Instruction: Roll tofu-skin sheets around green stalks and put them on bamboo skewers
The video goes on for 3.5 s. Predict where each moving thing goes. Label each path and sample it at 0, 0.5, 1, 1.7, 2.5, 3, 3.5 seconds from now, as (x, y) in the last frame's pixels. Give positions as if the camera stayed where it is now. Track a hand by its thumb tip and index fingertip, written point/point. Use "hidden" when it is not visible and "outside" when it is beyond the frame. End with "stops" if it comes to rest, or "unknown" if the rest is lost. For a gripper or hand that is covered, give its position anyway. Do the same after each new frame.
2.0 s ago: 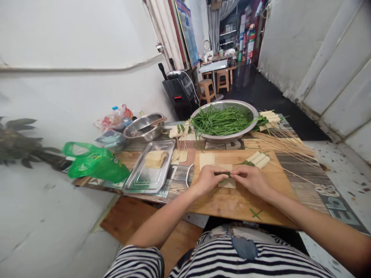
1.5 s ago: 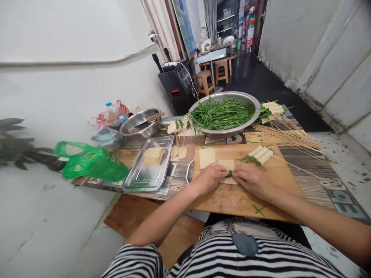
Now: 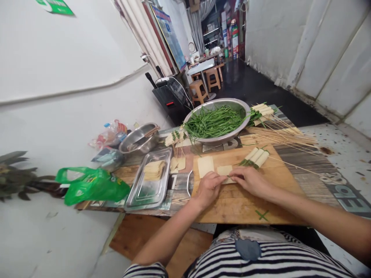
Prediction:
left hand: (222, 180)/(229, 179) (227, 186)/(229, 184) (227, 183)/(228, 182) (227, 182)/(228, 186) (227, 179)/(227, 185) stops
right hand: (233, 177)/(228, 178) (232, 177)/(230, 181) (231, 183)/(232, 184) (230, 183)/(232, 185) unknown

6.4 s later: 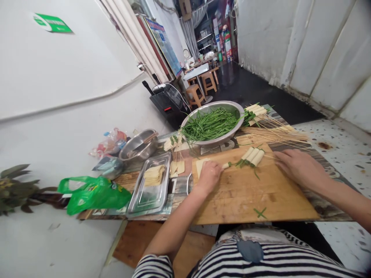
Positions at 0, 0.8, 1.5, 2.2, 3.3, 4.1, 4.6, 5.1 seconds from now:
tofu-skin sheet: (224, 166) (223, 163) (224, 163) (224, 164) (217, 163) (207, 168) (244, 157) (242, 157)
bunch of green stalks: (230, 164) (228, 161) hidden hidden (219, 157) (208, 167) hidden hidden
bamboo skewer with tofu rolls: (253, 157) (241, 175) (234, 173) (233, 172) (225, 166) (217, 172) (249, 161) (250, 162)
left hand: (223, 169)/(221, 171) (223, 164)/(221, 166) (223, 165)/(223, 168) (224, 164)/(223, 171) (231, 174)/(216, 156) (224, 174)/(195, 159) (250, 166)/(240, 145) (252, 171)/(246, 164)
right hand: (275, 160)/(273, 159) (267, 180)/(262, 183) (258, 178)/(256, 183) (258, 178)/(257, 185) (244, 179)/(238, 179) (240, 185)/(231, 186) (267, 163)/(264, 167) (272, 139)/(272, 142)

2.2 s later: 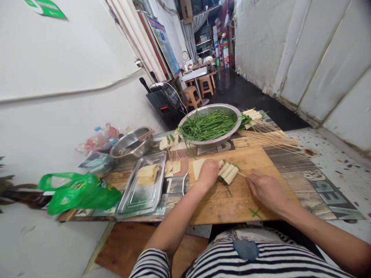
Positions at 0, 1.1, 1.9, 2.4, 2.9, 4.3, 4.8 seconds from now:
tofu-skin sheet: (220, 164) (214, 163) (206, 167) (240, 159) stops
bunch of green stalks: hidden (217, 157) (207, 166) hidden hidden hidden hidden
bamboo skewer with tofu rolls: (228, 173) (222, 166) (216, 172) (244, 162) stops
left hand: (220, 165)/(218, 171) (227, 174)/(214, 156) (222, 174)/(195, 157) (245, 167)/(236, 147) (247, 172)/(241, 165) (246, 171)/(245, 169) (246, 172)/(244, 169)
right hand: (252, 179)/(251, 186) (240, 180)/(234, 179) (237, 185)/(228, 186) (261, 165)/(258, 169) (266, 142)/(266, 145) (298, 192)/(282, 186) (298, 190)/(280, 184)

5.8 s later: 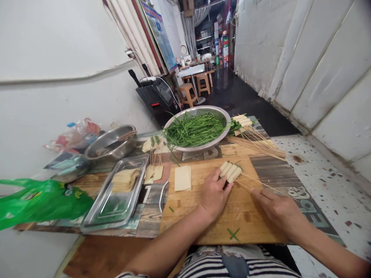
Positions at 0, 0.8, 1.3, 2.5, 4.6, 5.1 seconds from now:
bamboo skewer with tofu rolls: (231, 172) (232, 173) (231, 173) (245, 121) stops
left hand: (231, 183)/(229, 179) (231, 183)/(229, 179) (231, 183)/(229, 179) (207, 190)/(209, 184) unknown
right hand: (268, 198)/(253, 192) (262, 196)/(246, 190) (258, 193)/(243, 187) (260, 189)/(263, 191) (201, 132)/(202, 129) (201, 132)/(202, 130)

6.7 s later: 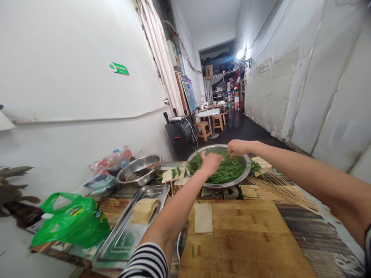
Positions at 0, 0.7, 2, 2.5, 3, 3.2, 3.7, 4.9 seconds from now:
bunch of green stalks: (227, 155) (221, 155) (208, 183) (213, 185) (221, 177) (218, 173) (207, 183) (206, 212)
left hand: (223, 158)/(224, 161) (219, 149)/(223, 153) (220, 176)/(220, 178) (224, 179)/(220, 183) (217, 174)/(221, 177) (215, 166)/(221, 167) (198, 170)/(207, 176) (207, 211)/(207, 221)
right hand: (232, 156)/(235, 159) (219, 154)/(223, 156) (215, 171)/(219, 172) (222, 179)/(227, 175) (226, 168)/(231, 167) (222, 167)/(227, 168) (205, 189)/(204, 186) unknown

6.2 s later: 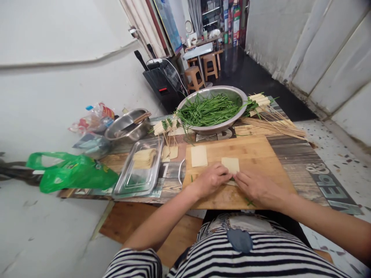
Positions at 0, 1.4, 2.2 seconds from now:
right hand: (238, 186)/(236, 184) (232, 179)/(236, 184) (233, 174)/(232, 179)

